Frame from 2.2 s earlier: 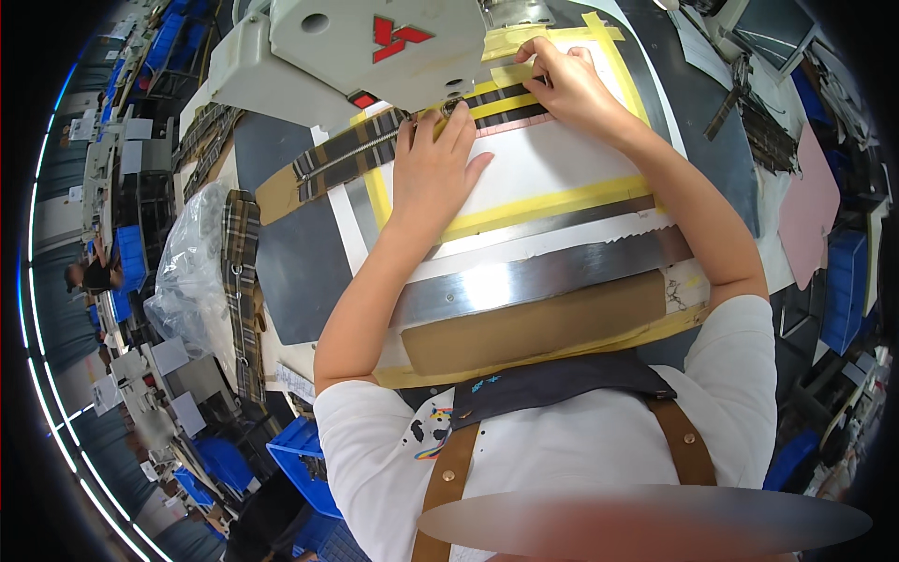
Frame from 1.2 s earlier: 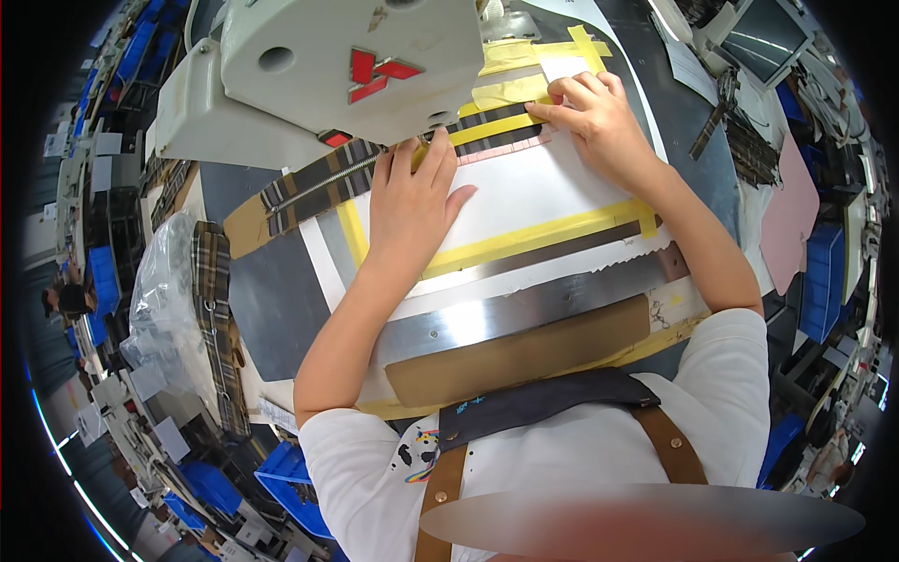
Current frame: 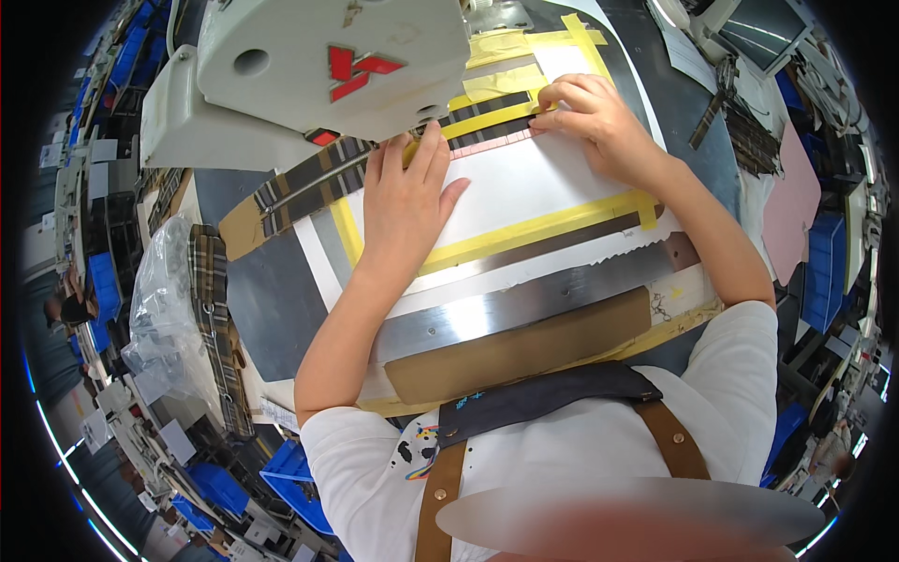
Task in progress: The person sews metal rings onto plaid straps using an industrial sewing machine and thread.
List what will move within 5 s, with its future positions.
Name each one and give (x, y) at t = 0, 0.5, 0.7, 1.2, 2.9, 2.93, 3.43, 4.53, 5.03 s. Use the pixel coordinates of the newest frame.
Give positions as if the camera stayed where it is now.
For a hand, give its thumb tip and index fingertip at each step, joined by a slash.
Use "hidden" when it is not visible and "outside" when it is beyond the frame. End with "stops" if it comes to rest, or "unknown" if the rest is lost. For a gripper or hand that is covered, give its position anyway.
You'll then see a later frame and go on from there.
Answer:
plaid zipper strap with metal ring: (368, 157) (363, 158) (361, 159) (353, 163) (349, 163) (349, 163) (349, 162) stops
right hand: (575, 128)/(541, 124) (516, 134)/(475, 119) (515, 135)/(471, 118) (496, 139)/(464, 118) (499, 137)/(454, 115) (497, 136)/(453, 114) (483, 144)/(462, 122) (481, 148)/(458, 124) (492, 147)/(454, 121)

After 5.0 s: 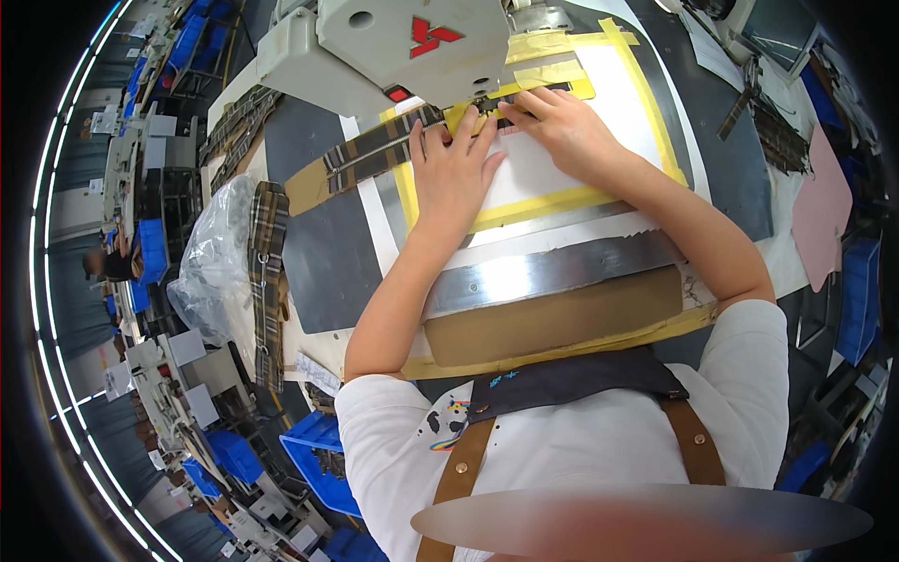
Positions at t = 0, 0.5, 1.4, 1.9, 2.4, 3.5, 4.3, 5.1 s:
plaid zipper strap with metal ring: (407, 139) (407, 138) (409, 137) (409, 138) (410, 137) (404, 138) (395, 146) (387, 149)
yellow hinged template flap: (535, 93) (535, 91) (533, 92) (534, 92) (533, 91) (511, 98) (503, 103) (489, 107)
left hand: (497, 156)/(492, 119) (500, 151)/(492, 117) (504, 149)/(493, 118) (504, 151)/(495, 119) (502, 149)/(492, 117) (491, 144)/(478, 113) (476, 154)/(468, 121) (454, 155)/(452, 124)
right hand: (539, 131)/(505, 106) (541, 125)/(505, 102) (542, 125)/(507, 103) (543, 125)/(507, 104) (542, 124)/(506, 102) (545, 116)/(518, 103) (557, 112)/(535, 99) (552, 116)/(525, 102)

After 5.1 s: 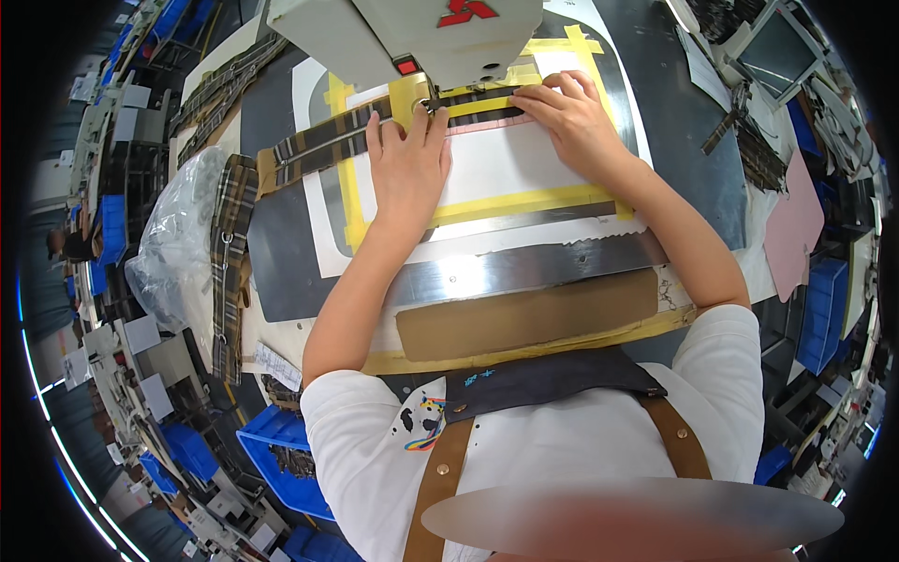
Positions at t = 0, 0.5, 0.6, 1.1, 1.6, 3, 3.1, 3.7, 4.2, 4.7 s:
plaid zipper strap with metal ring: (371, 129) (366, 132) (366, 132) (359, 134) (357, 132) (367, 128) (384, 122) (404, 111) (398, 110) (397, 114)
yellow hinged template flap: (482, 98) (469, 99) (470, 99) (460, 101) (453, 103) (480, 95) (497, 92) (530, 83) stops
left hand: (439, 142)/(442, 111) (426, 145)/(431, 112) (425, 146)/(429, 113) (416, 147)/(421, 114) unknown
right hand: (544, 114)/(519, 97) (531, 120)/(508, 100) (531, 120)/(508, 101) (526, 121)/(498, 101) (521, 121)/(498, 104) (546, 117)/(528, 103) (562, 113)/(545, 100) (525, 111)/(504, 90) stops

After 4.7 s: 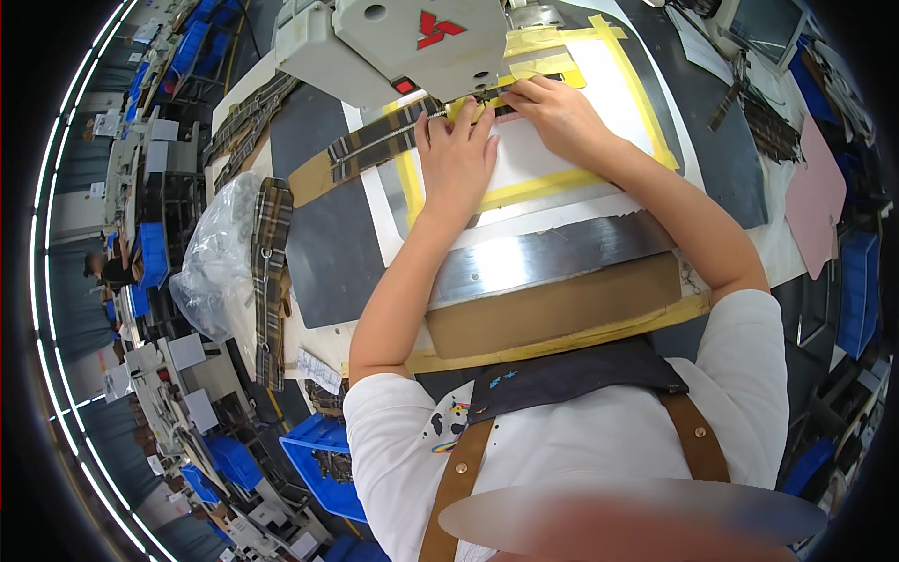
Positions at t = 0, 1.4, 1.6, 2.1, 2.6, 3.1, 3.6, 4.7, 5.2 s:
plaid zipper strap with metal ring: (413, 128) (412, 124) (413, 125) (413, 125) (412, 124) (411, 126) (406, 128) (401, 133) (393, 137)
yellow hinged template flap: (531, 86) (531, 79) (530, 80) (531, 80) (531, 79) (529, 80) (513, 88) (495, 95) (485, 98)
left hand: (491, 141)/(491, 109) (490, 137)/(489, 108) (491, 139)/(488, 109) (489, 139)/(490, 108) (487, 140)/(489, 109) (485, 140)/(487, 109) (484, 139)/(479, 110) (483, 136)/(466, 105) (472, 138)/(457, 107)

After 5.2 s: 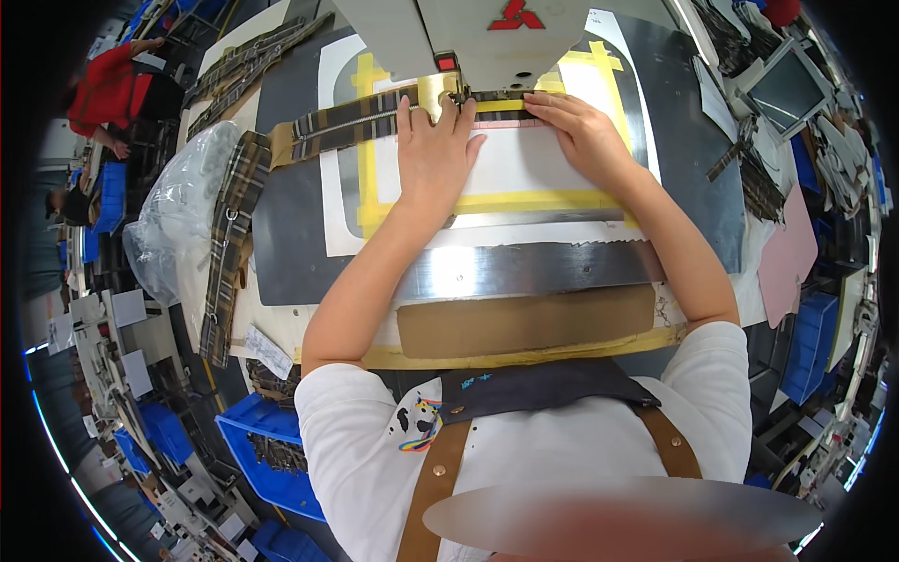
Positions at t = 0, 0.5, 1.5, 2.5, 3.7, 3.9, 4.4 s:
plaid zipper strap with metal ring: (393, 117) (392, 115) (385, 115) (383, 115) (449, 132) (468, 133) (468, 133)
yellow hinged template flap: (500, 98) (490, 100) (492, 98) (487, 97) (569, 118) (595, 119) (587, 75)
left hand: (477, 135)/(470, 101) (478, 139)/(476, 103) (483, 141)/(473, 104) (472, 141)/(460, 104) (587, 223)/(574, 161) (604, 230)/(598, 173) (600, 231)/(598, 174)
right hand: (557, 121)/(530, 103) (549, 124)/(520, 104) (553, 124)/(536, 109) (550, 128)/(525, 110) (624, 147)/(619, 137) (627, 151)/(627, 138) (632, 97)/(630, 79)

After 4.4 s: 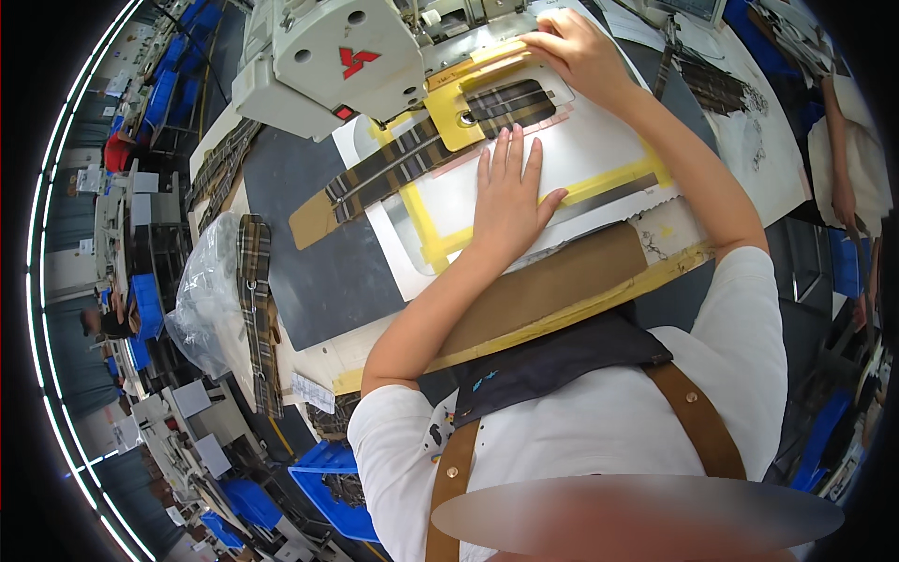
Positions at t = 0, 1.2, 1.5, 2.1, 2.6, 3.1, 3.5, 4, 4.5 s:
plaid zipper strap with metal ring: (419, 149) (418, 148) (415, 145) (422, 172) (415, 218) (418, 216) (428, 223) (433, 235) (449, 244)
left hand: (563, 191)/(538, 141) (421, 175)/(410, 147) (420, 170)/(426, 147) (411, 188)/(425, 163) (473, 235)/(450, 202) (459, 215)/(451, 216) (463, 233)/(455, 229) (470, 261)/(473, 238) (472, 273)/(461, 250)
right hand: (539, 58)/(527, 43) (507, 131)/(503, 107) (518, 131)/(517, 127) (515, 200)/(513, 197) (543, 203)/(543, 183) (541, 215)/(534, 186) (532, 220)/(530, 214) (541, 240)/(535, 233) (559, 247)/(547, 235)

